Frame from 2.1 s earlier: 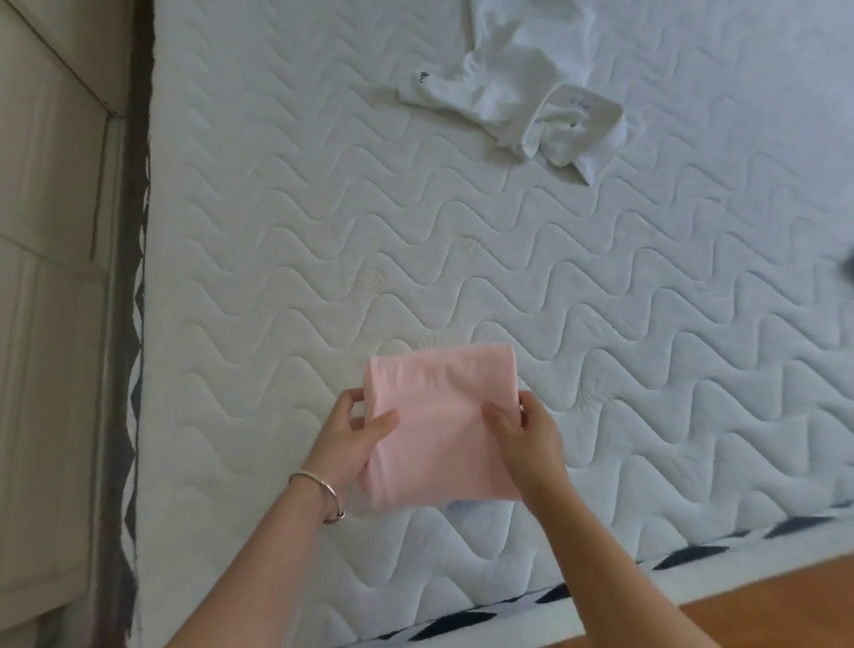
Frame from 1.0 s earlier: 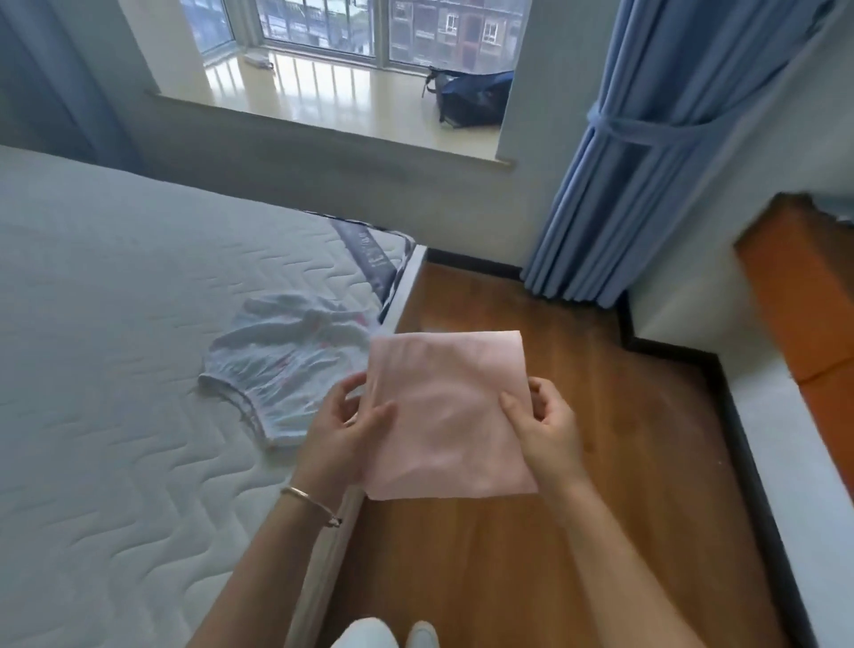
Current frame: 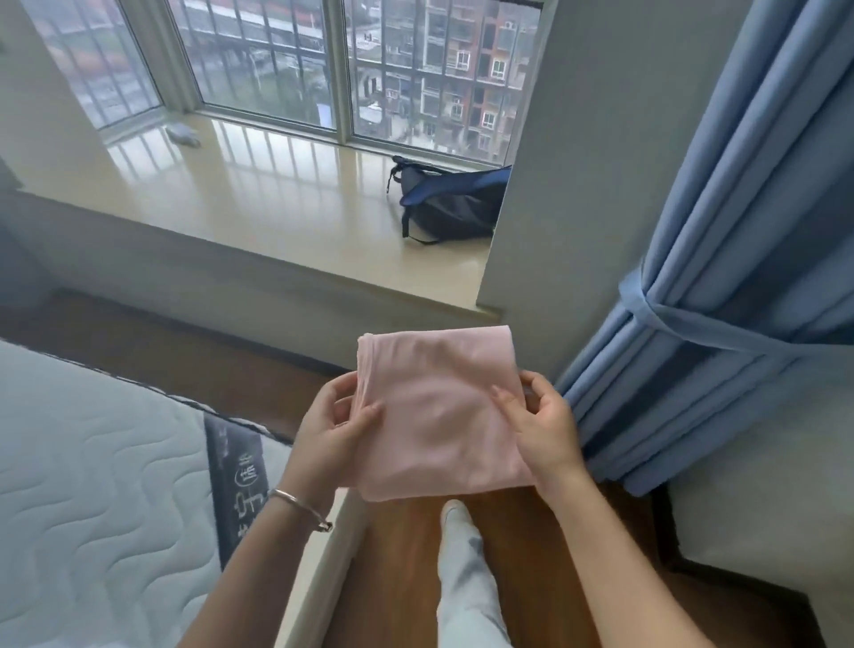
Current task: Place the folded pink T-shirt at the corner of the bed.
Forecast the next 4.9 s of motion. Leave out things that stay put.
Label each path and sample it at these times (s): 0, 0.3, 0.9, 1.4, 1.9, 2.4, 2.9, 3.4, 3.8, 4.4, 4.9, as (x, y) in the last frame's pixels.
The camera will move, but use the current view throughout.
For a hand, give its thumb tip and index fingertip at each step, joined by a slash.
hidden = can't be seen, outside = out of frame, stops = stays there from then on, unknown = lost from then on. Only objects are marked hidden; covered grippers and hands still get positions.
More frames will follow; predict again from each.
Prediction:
folded pink T-shirt: (439, 413) (408, 251) (205, 161) (14, 131) outside outside outside outside outside outside outside
left hand: (384, 405)/(372, 374) (371, 253)/(347, 244) (167, 171)/(146, 168) outside outside outside outside outside outside outside outside
right hand: (493, 383)/(499, 377) (438, 231)/(438, 226) (227, 145)/(226, 146) (29, 113)/(27, 116) outside outside outside outside outside outside outside

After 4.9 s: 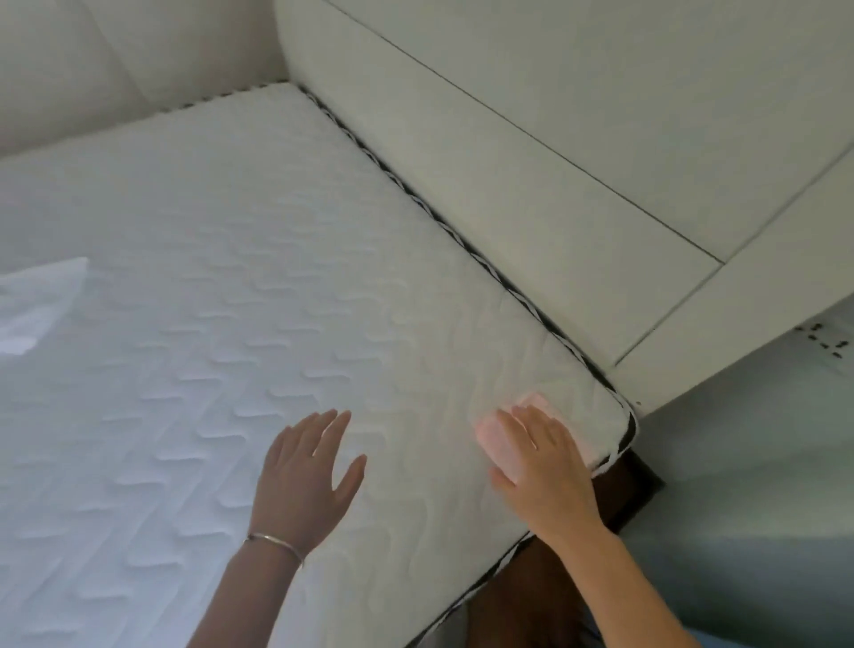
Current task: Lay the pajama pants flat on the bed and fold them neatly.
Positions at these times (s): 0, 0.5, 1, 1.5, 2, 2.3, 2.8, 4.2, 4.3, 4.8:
left hand: (361, 442)/(344, 429) outside unknown
right hand: (491, 472)/(500, 416) outside unknown

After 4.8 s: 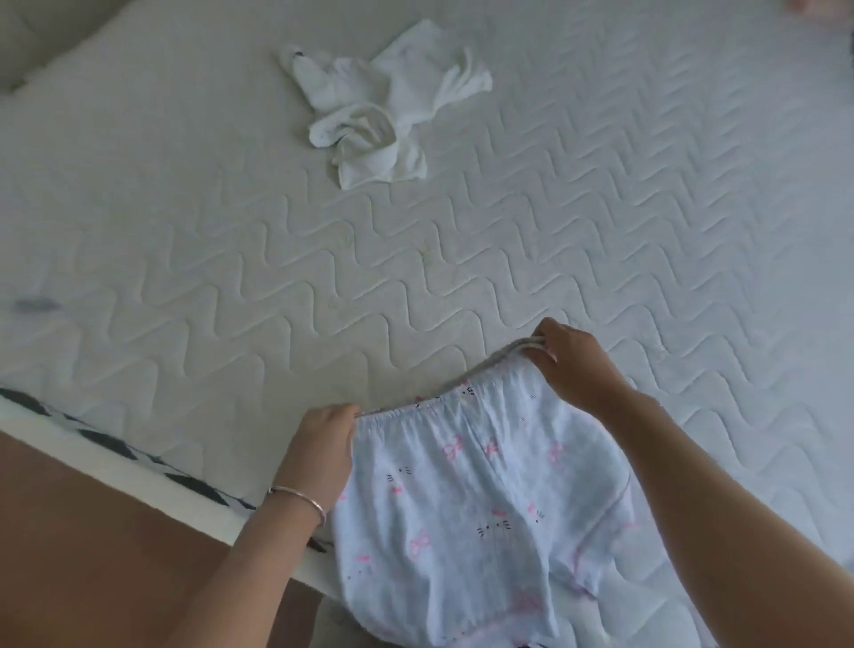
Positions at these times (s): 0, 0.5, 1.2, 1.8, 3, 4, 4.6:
blue checked pajama shorts: (480, 501) (418, 398) outside (473, 434) (484, 396) (431, 371) (420, 370)
left hand: (337, 430)/(354, 414) (103, 269)/(142, 178) unknown
right hand: (522, 345)/(535, 346) outside unknown

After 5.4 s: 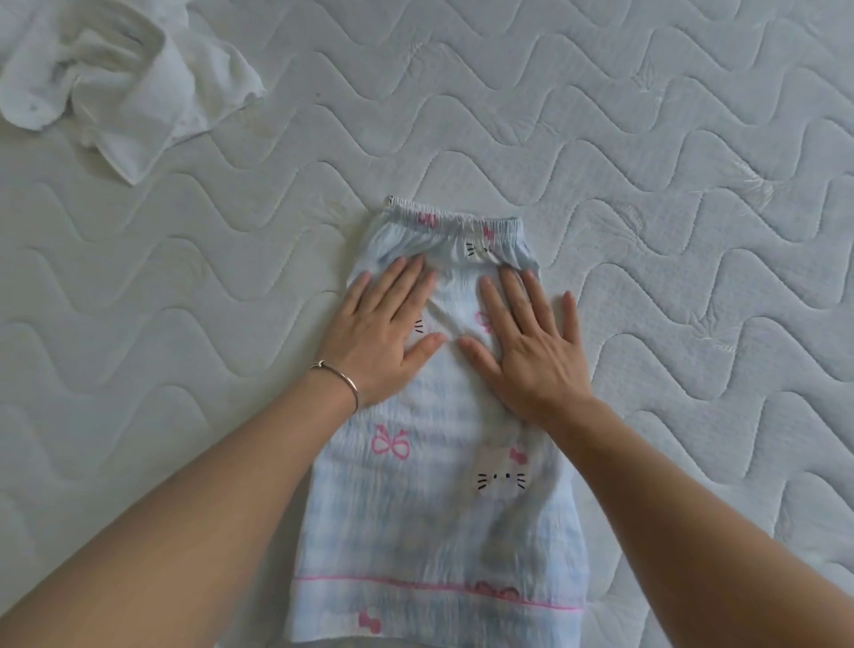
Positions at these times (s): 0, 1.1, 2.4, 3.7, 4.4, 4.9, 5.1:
blue checked pajama shorts: (444, 421) (454, 365) (456, 434) (472, 306) (477, 351) (488, 375) (490, 375)
left hand: (441, 327)/(421, 274) (527, 383)/(537, 313) (398, 338)/(379, 304) (443, 210)/(430, 180) (309, 306)/(378, 326) (376, 379)/(343, 338) (478, 347)/(472, 306)
right hand: (467, 335)/(487, 270) (481, 178)/(492, 171) (549, 367)/(507, 349) (504, 176)/(518, 170) (566, 346)/(560, 349) (567, 420)/(567, 402) (509, 327)/(508, 270)

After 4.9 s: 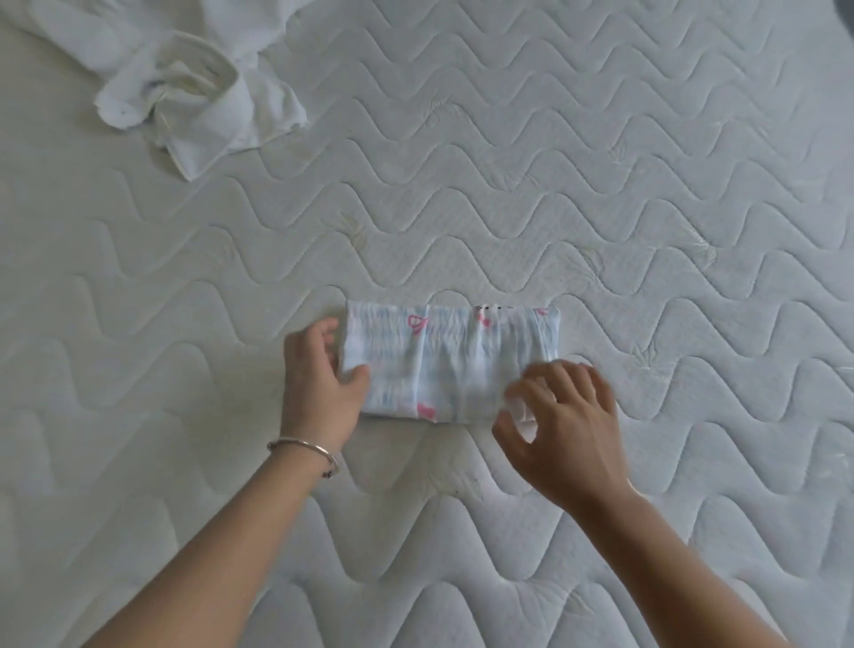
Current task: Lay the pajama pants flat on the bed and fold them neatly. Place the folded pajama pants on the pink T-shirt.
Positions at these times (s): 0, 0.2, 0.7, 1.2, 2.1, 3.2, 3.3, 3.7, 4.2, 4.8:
blue checked pajama shorts: (448, 363) (449, 362) (449, 362) (453, 365) hidden hidden hidden hidden outside outside
left hand: (358, 358)/(336, 321) (444, 341)/(446, 310) (382, 335)/(334, 305) (381, 348)/(373, 328) unknown
right hand: (506, 406)/(512, 397) (471, 327)/(479, 284) (497, 348)/(553, 311) (506, 361)/(552, 334) unknown

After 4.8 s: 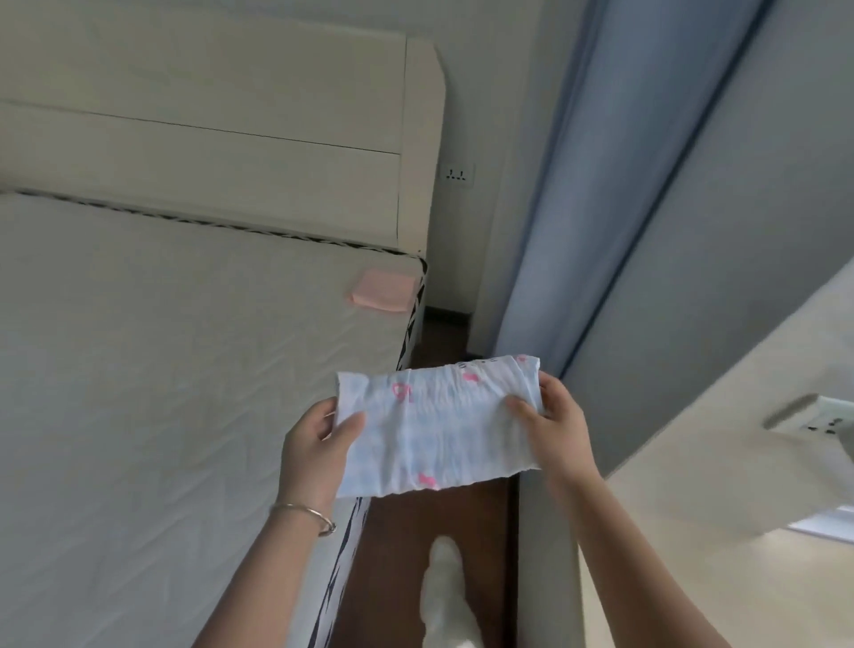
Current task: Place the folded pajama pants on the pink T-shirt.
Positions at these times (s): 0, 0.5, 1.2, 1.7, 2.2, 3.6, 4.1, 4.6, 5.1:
blue checked pajama shorts: (438, 426) (413, 270) (388, 267) (382, 286) (382, 289) hidden hidden hidden hidden
left hand: (369, 415)/(363, 401) (371, 271)/(366, 266) (368, 284)/(364, 277) (365, 309)/(358, 310) (392, 296)/(369, 292) (207, 526)/(134, 616) unknown
right hand: (511, 392)/(515, 371) (449, 251)/(450, 239) (401, 244)/(398, 241) (387, 264)/(385, 257) (378, 279)/(373, 277) (196, 411)/(137, 417) outside unknown

